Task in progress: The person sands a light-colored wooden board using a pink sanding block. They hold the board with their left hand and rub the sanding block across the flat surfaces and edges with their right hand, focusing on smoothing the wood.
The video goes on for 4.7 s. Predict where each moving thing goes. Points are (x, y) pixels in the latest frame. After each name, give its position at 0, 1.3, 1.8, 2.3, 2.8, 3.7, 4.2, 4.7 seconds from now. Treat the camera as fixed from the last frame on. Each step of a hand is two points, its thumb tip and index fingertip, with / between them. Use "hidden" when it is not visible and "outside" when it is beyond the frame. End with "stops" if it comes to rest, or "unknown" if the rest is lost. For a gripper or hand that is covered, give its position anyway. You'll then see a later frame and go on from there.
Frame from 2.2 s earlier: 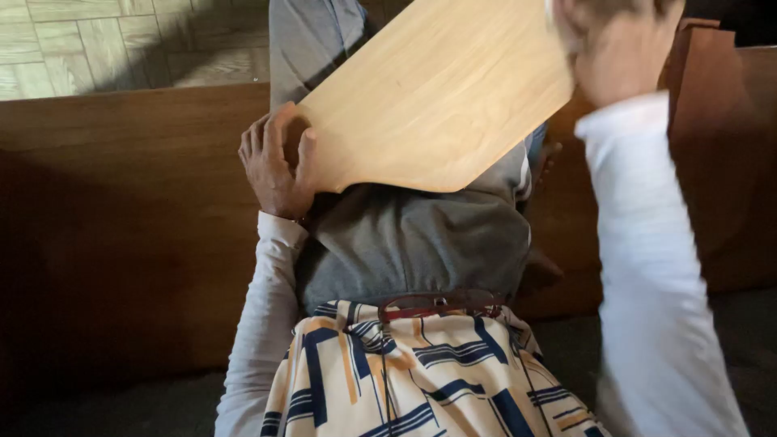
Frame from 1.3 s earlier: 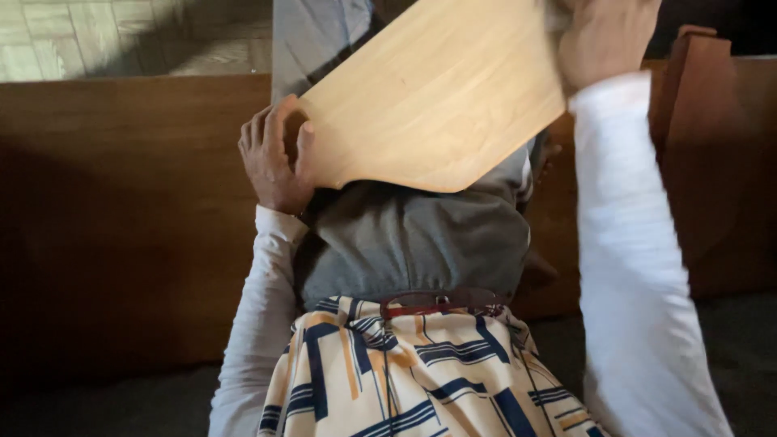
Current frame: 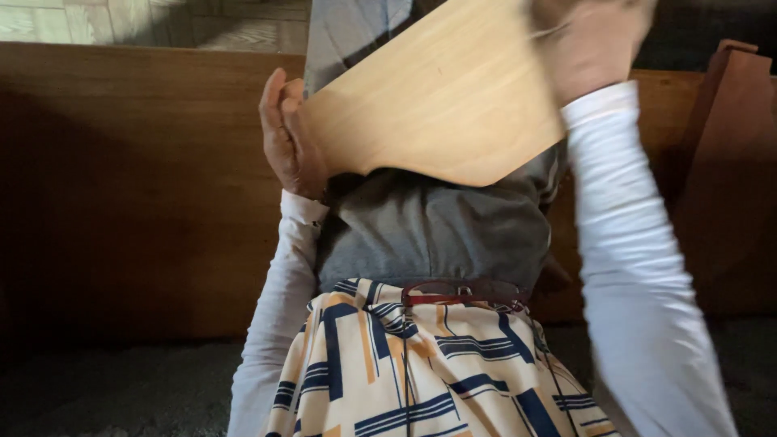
light wooden board: (467, 79) (515, 66) (494, 73) (493, 74) (501, 56) (498, 80) (496, 82) (471, 85)
pink folded sandpaper pad: hidden (412, 49) (367, 107) (349, 142) (426, 122) (382, 156) (376, 158) (511, 140)
left hand: (284, 104)/(276, 76) (232, 126)/(248, 79) (237, 122)/(259, 75) (243, 117)/(270, 70) (225, 101)/(282, 60) (295, 91)/(306, 90) (322, 107)/(315, 83) (320, 106)/(312, 83)

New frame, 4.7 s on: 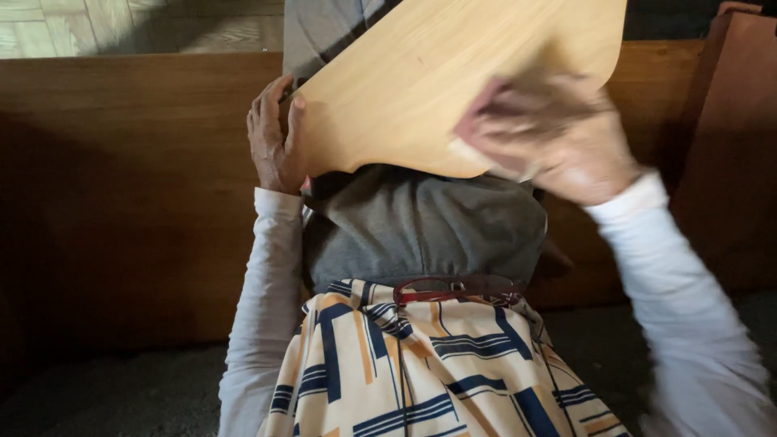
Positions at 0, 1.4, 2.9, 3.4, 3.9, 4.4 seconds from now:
light wooden board: (455, 70) (466, 65) (467, 64) (462, 51) (460, 63) (478, 61)
pink folded sandpaper pad: (498, 125) (482, 168) (557, 89) (481, 129) (551, 21) outside
left hand: (300, 103)/(290, 79) (301, 102)/(290, 79) (302, 101)/(292, 78) (300, 101)/(291, 78) (299, 100)/(290, 77) (375, 54)/(370, 19)
right hand: (493, 139)/(470, 131) (492, 187)/(498, 135) (650, 71)/(627, 52) (542, 99)/(544, 73) (565, 4)/outside (679, 12)/outside

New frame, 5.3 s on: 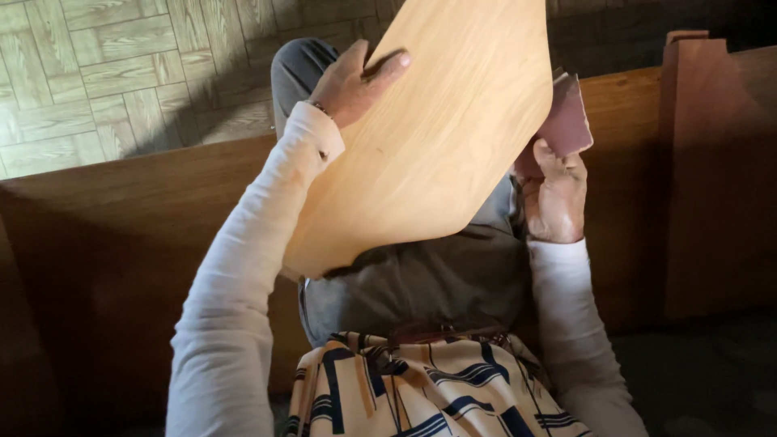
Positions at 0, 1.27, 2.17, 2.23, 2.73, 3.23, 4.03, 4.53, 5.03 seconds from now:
light wooden board: (431, 127) (562, 57) (357, 72) (365, 74) (392, 175) (416, 124) (420, 135) (407, 203) (448, 189)
pink folded sandpaper pad: (561, 121) hidden outside outside (363, 78) outside (663, 82) (664, 96) (703, 121)
left hand: (407, 61)/(374, 77) (460, 119)/(439, 91) (397, 188)/(403, 180) (406, 174)/(410, 184) (214, 234)/(143, 259) (311, 195)/(249, 181) (350, 196)/(285, 159) (317, 302)/(262, 265) (388, 264)/(352, 234)

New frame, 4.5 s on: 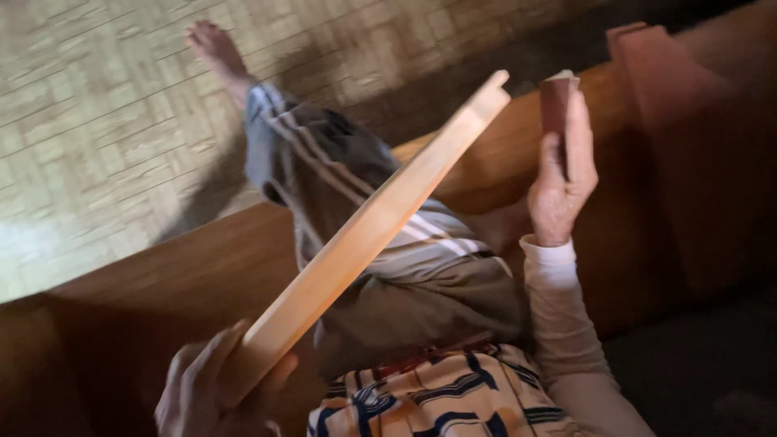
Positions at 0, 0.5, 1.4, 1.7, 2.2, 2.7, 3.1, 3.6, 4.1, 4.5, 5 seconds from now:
light wooden board: (358, 249) (391, 230) (445, 243) (431, 236) (442, 233) (438, 227) (436, 228) (433, 234) (421, 238) stops
pink folded sandpaper pad: (557, 115) (582, 133) (563, 175) (550, 160) (554, 147) (566, 133) (547, 149) (627, 174) (487, 227) (538, 212) (516, 203)
left hand: (294, 348)/(239, 325) (352, 304)/(312, 285) (415, 307)/(383, 276) (390, 290)/(367, 261) (401, 288)/(375, 264) (401, 288)/(366, 261) (397, 285)/(362, 260) (393, 288)/(364, 263) (390, 290)/(357, 265) (385, 290)/(353, 266) (380, 290)/(346, 269)
right hand: (554, 130)/(575, 93) (572, 142)/(587, 110) (532, 188)/(550, 179) (525, 189)/(525, 165) (536, 163)/(535, 153) (543, 150)/(547, 130) (526, 170)/(528, 151) (630, 186)/(648, 155) (483, 246)/(479, 230) (534, 236)/(541, 210) (513, 224)/(507, 200)

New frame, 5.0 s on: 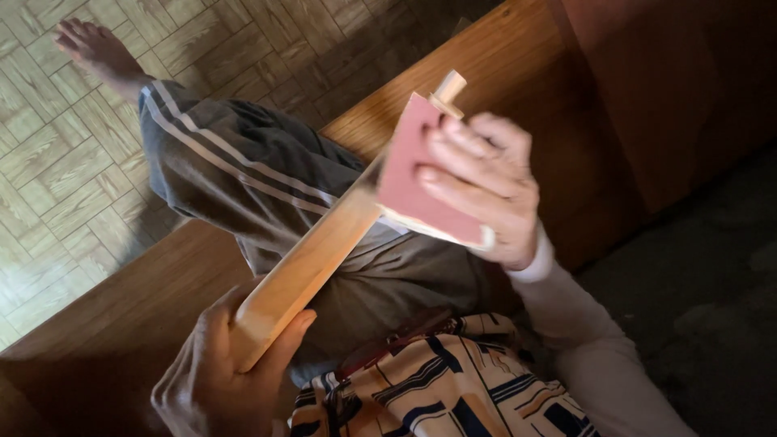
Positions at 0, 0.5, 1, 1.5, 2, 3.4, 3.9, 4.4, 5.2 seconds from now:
light wooden board: (342, 231) (338, 232) (339, 231) (319, 251) (254, 308) (288, 274) (253, 301) (198, 310) (318, 261)
pink folded sandpaper pad: (431, 176) (523, 108) (538, 106) (442, 149) (334, 216) (349, 184) (245, 210) (248, 200) (474, 84)
left hand: (307, 302)/(259, 292) (303, 304)/(253, 290) (299, 304)/(245, 291) (300, 309)/(221, 266) (293, 275)/(270, 266) (272, 267)/(260, 238) (236, 267)/(231, 287) (245, 292)/(236, 283) (273, 355)/(247, 332)
right hand: (432, 201)/(421, 174) (562, 128)/(536, 83) (614, 139)/(506, 79) (421, 190)/(459, 147) (370, 267)/(380, 216) (403, 172)/(386, 108) (302, 194)/(292, 173) (289, 279)/(266, 201) (552, 78)/(422, 84)

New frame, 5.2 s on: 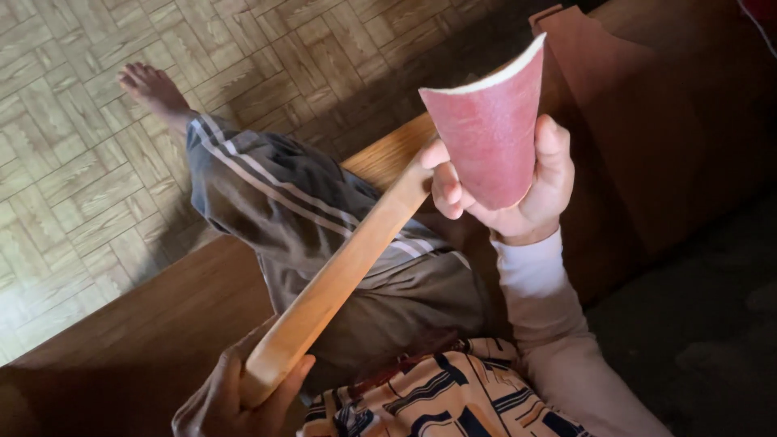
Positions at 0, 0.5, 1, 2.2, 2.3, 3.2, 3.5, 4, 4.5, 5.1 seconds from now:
light wooden board: (346, 269) (365, 258) (373, 253) (359, 254) stops
pink folded sandpaper pad: (488, 124) (481, 136) (501, 129) (454, 152) (440, 182) (492, 162) (461, 168) (445, 196) (474, 164) (480, 145)
left hand: (301, 351)/(282, 327) (336, 327)/(305, 308) (333, 327)/(304, 312) (331, 324)/(294, 314) (324, 324)/(295, 314) (322, 329)/(291, 310) (322, 330)/(287, 307) (320, 331)/(287, 310) (320, 327)/(284, 309) (323, 325)/(288, 310)
right hand: (549, 122)/(447, 123) (528, 151)/(443, 116) (499, 192)/(486, 147) (444, 198)/(441, 164) (432, 223)/(427, 192) (475, 213)/(485, 167) (445, 204)/(449, 174) (436, 234)/(434, 203) (457, 200)/(461, 166) (462, 187)/(467, 152)

